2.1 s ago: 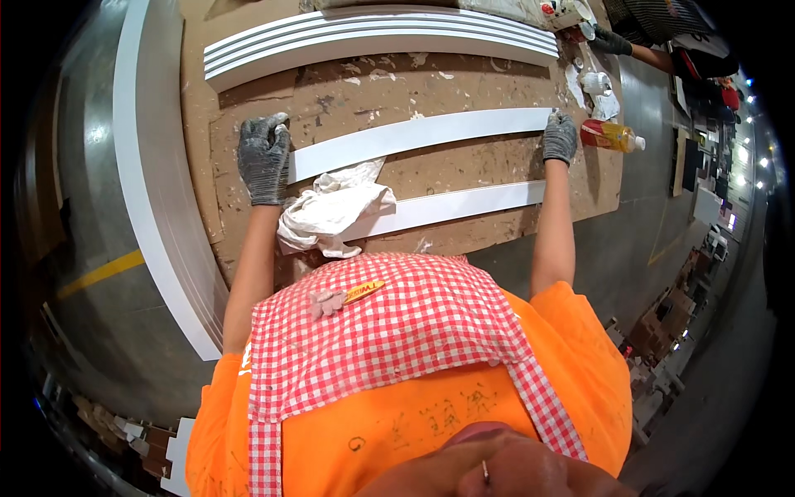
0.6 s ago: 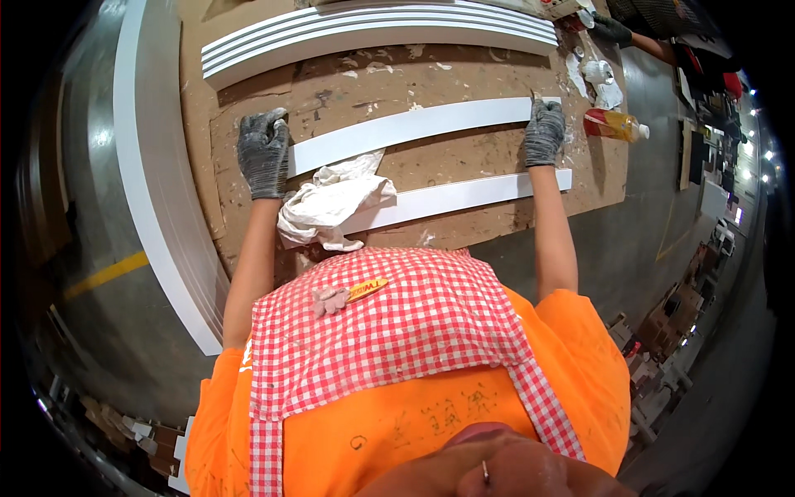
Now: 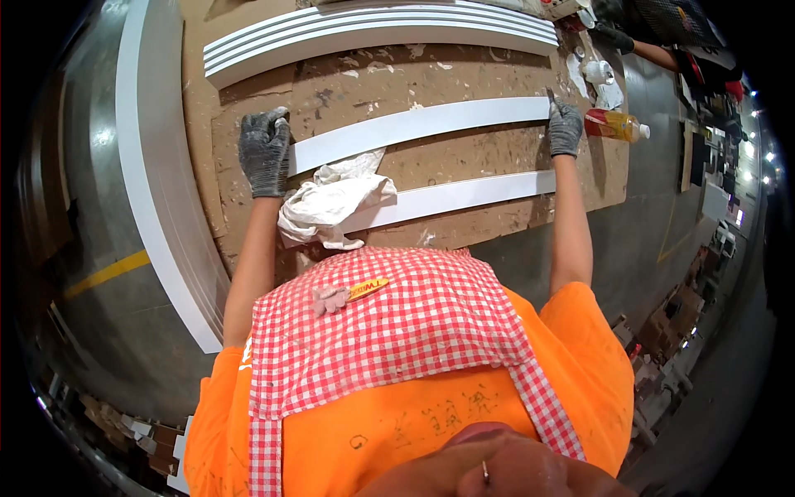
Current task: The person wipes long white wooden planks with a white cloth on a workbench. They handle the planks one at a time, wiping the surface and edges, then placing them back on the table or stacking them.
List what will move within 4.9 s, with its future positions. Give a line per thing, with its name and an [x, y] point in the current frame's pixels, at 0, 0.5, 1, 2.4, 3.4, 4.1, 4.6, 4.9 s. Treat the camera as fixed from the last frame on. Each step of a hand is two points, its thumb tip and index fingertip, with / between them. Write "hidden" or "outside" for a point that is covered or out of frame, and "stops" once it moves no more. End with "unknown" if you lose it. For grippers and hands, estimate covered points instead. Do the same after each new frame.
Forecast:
long white plank: [423, 123] [423, 123] [423, 123] [408, 125] [394, 144] [383, 133] [365, 136] [371, 139]
small metal scraper blade: [550, 97] [551, 93] [540, 94] [260, 161] [289, 140] [272, 146] [278, 173] [266, 174]
right hand: [556, 106]/[557, 103] [556, 101]/[558, 96] [545, 102]/[547, 96] [272, 160]/[274, 154] [301, 139]/[292, 139] [285, 145]/[275, 146] [290, 175]/[282, 167] [280, 180]/[270, 170]

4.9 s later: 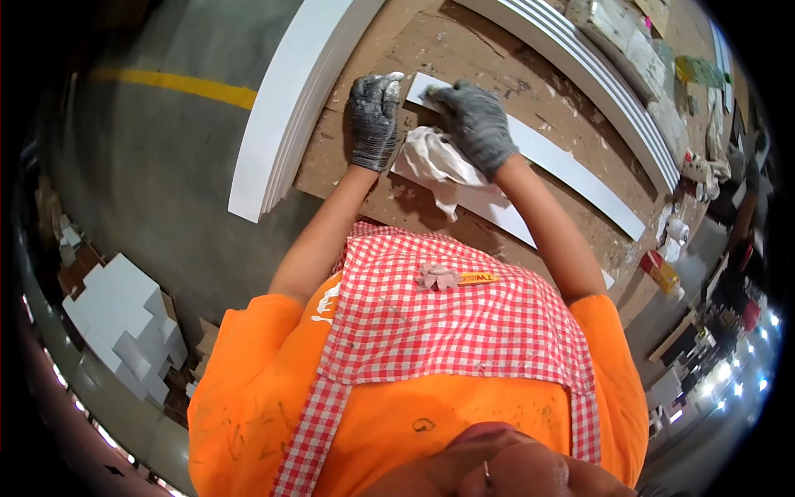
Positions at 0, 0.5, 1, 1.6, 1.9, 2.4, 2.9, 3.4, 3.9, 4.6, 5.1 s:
long white plank: [540, 150] [555, 159] [550, 156] [557, 144] [554, 151] [568, 161] [554, 162] [564, 166] [562, 163] [561, 165] [561, 171]
small metal scraper blade: [429, 96] [489, 105] [647, 239] [616, 194] [593, 167] [488, 78] hidden hidden hidden [625, 224] [555, 162]
left hand: [391, 89]/[396, 78] [411, 90]/[407, 67] [409, 89]/[397, 78] [404, 44]/[407, 42] [409, 54]/[401, 34] [409, 46]/[430, 41] [399, 71]/[409, 60] [424, 57]/[432, 60] [423, 53]/[430, 57] [422, 58]/[436, 64] [409, 60]/[437, 71]
right hand: [436, 112]/[434, 96] [491, 111]/[492, 111] [645, 233]/[646, 233] [643, 234]/[636, 232] [627, 241]/[625, 240] [488, 89]/[488, 81] [611, 209]/[606, 209] [601, 193]/[598, 192] [632, 238]/[626, 239] [625, 224]/[625, 226] [556, 173]/[562, 172]

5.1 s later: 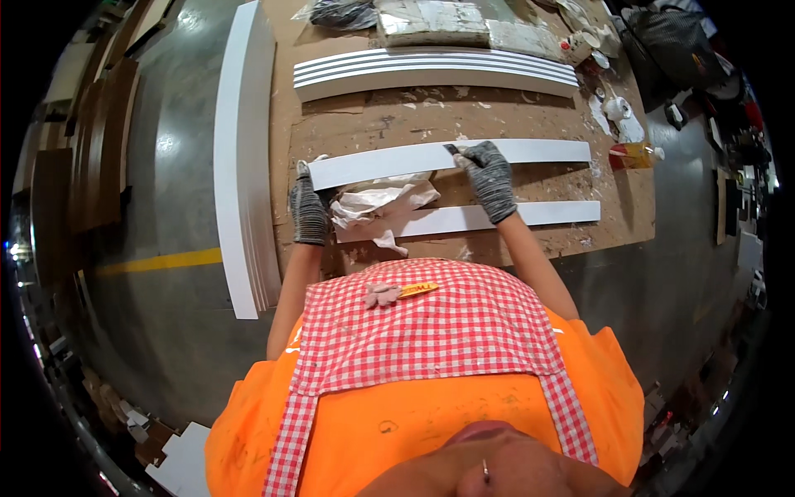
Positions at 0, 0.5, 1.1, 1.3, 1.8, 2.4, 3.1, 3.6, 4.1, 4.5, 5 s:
long white plank: [457, 154] [452, 154] [443, 158] [450, 157] [452, 160] [469, 161] [460, 156] [455, 153] [453, 148] [448, 148] [437, 149]
small metal scraper blade: [453, 152] [415, 140] [317, 153] [310, 155] [522, 143] [547, 144] [551, 141] [597, 161] [475, 136] [461, 80] [438, 13]
left hand: [298, 163]/[325, 157] [337, 178]/[328, 156] [341, 192]/[325, 162] [340, 187]/[326, 164] [337, 184]/[328, 163] [319, 178]/[321, 171] [304, 167]/[313, 166] [297, 157]/[311, 157] [304, 160]/[312, 153] [305, 165]/[309, 155] [314, 167]/[314, 158]
right hand: [461, 159]/[465, 155] [418, 150]/[422, 148] [330, 163]/[330, 156] [323, 165]/[323, 156] [520, 148]/[523, 148] [541, 145]/[543, 143] [554, 143]/[556, 142] [595, 160]/[597, 162] [476, 142]/[480, 140] [425, 96]/[430, 96] [429, 32]/[440, 19]

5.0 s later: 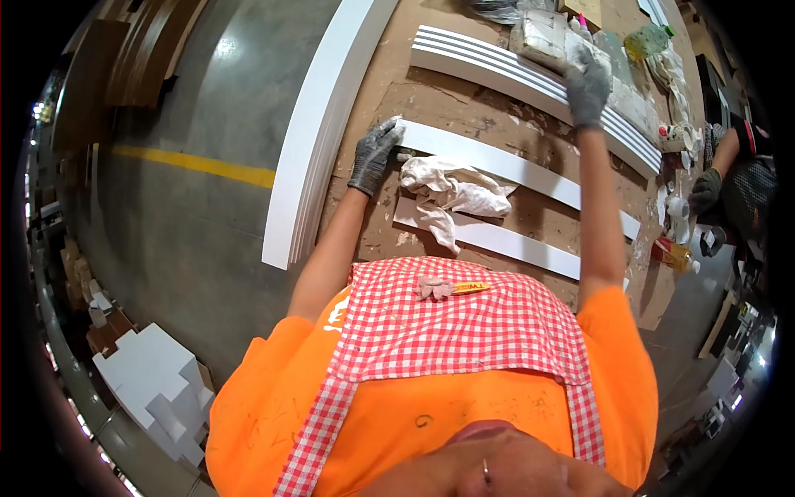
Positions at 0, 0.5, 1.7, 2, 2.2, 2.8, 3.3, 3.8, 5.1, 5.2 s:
long white plank: [524, 173] [531, 176] [540, 186] [534, 183] [531, 179] [531, 177] [534, 180] [535, 179] [533, 180] [522, 179]
white cloth: [451, 190] [435, 177] [624, 255] [583, 223] [518, 193] [423, 151] [575, 224] [627, 252] [635, 235] [639, 229]
small metal scraper blade: [581, 50] [597, 66] stops
left hand: [400, 131]/[401, 122] [382, 112]/[395, 117] [399, 117]/[404, 121] [396, 117]/[406, 125] [382, 113]/[399, 124] [382, 116]/[398, 123] [403, 124]/[403, 121] [405, 126]/[414, 132] [392, 131]/[402, 145] [392, 134]/[408, 143]
right hand: [566, 63]/[580, 56] [435, 180]/[426, 158] [652, 238]/[651, 245] [583, 205]/[588, 195] [514, 179]/[523, 165] [406, 143]/[407, 127] [607, 203]/[608, 199] [656, 235]/[656, 233] [659, 222]/[660, 217] [655, 214]/[661, 208]

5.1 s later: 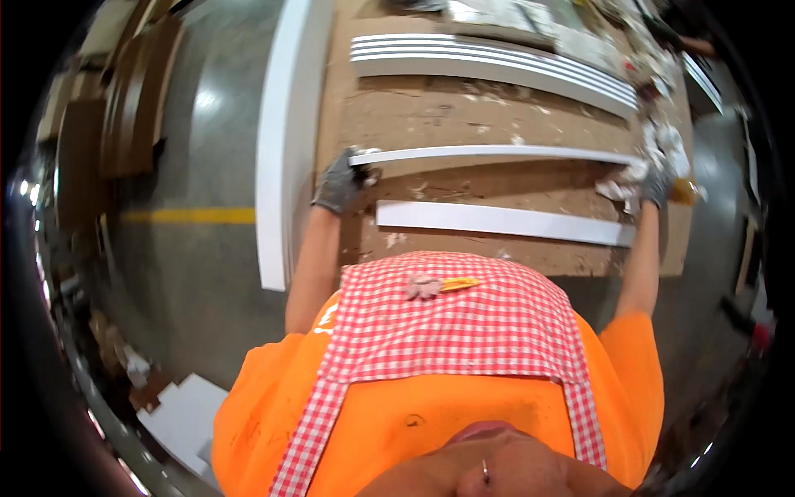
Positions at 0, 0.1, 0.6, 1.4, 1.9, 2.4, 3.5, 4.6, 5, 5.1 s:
long white plank: [507, 152] [494, 153] [512, 151] [506, 150] [501, 145] [509, 143] [514, 165] [527, 212] [524, 220] [516, 217]
long white plank: [509, 221] [509, 221] [509, 221] [509, 221] [509, 221] [509, 221] [509, 221] [535, 236] [533, 241] [524, 236]
white cloth: [634, 178] [634, 169] [447, 163] [495, 164] [383, 182] [577, 174] [529, 217] [534, 249] [552, 262] [553, 265]
left hand: [356, 144]/[369, 154] [357, 146]/[375, 150] [374, 154]/[384, 160] [374, 162]/[384, 172] [355, 154]/[369, 161] [385, 159]/[383, 173] [335, 148]/[354, 142] [398, 213]/[391, 200] [401, 194]/[385, 188] [401, 193]/[381, 187]
right hand: [653, 156]/[652, 151] [644, 149]/[648, 141] [448, 162]/[445, 141] [501, 143]/[505, 127] [376, 185]/[374, 168] [598, 157]/[601, 153] [550, 192]/[525, 183] [549, 228]/[540, 228] [568, 253]/[566, 237] [574, 252]/[574, 235]

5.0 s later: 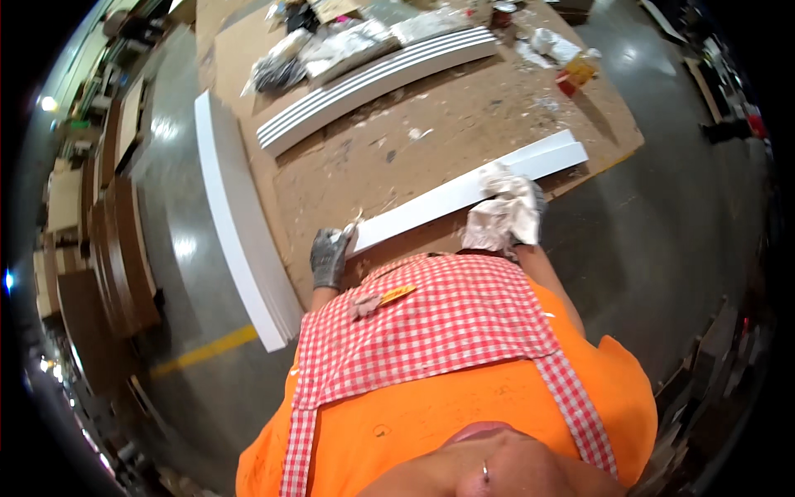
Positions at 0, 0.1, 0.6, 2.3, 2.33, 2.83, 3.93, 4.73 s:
long white plank: [376, 88] [376, 88] [376, 88] [376, 88] [376, 88] [380, 91] [426, 134] [398, 137]
white cloth: [503, 209] [509, 212] [501, 204] [495, 175] [496, 175] [497, 176] [498, 179] [475, 122]
left hand: [351, 233]/[337, 236] [349, 232]/[334, 237] [373, 254]/[352, 223] [316, 134]/[299, 113] [313, 135]/[295, 113] [308, 140]/[299, 122] [343, 177]/[340, 186] [261, 183]/[303, 187]
right hand: [511, 191]/[501, 180] [518, 188]/[510, 175] [498, 175]/[497, 173] [487, 175]/[499, 156] [486, 175]/[498, 156] [488, 175]/[498, 156] [487, 174]/[499, 158] [468, 97]/[471, 90]

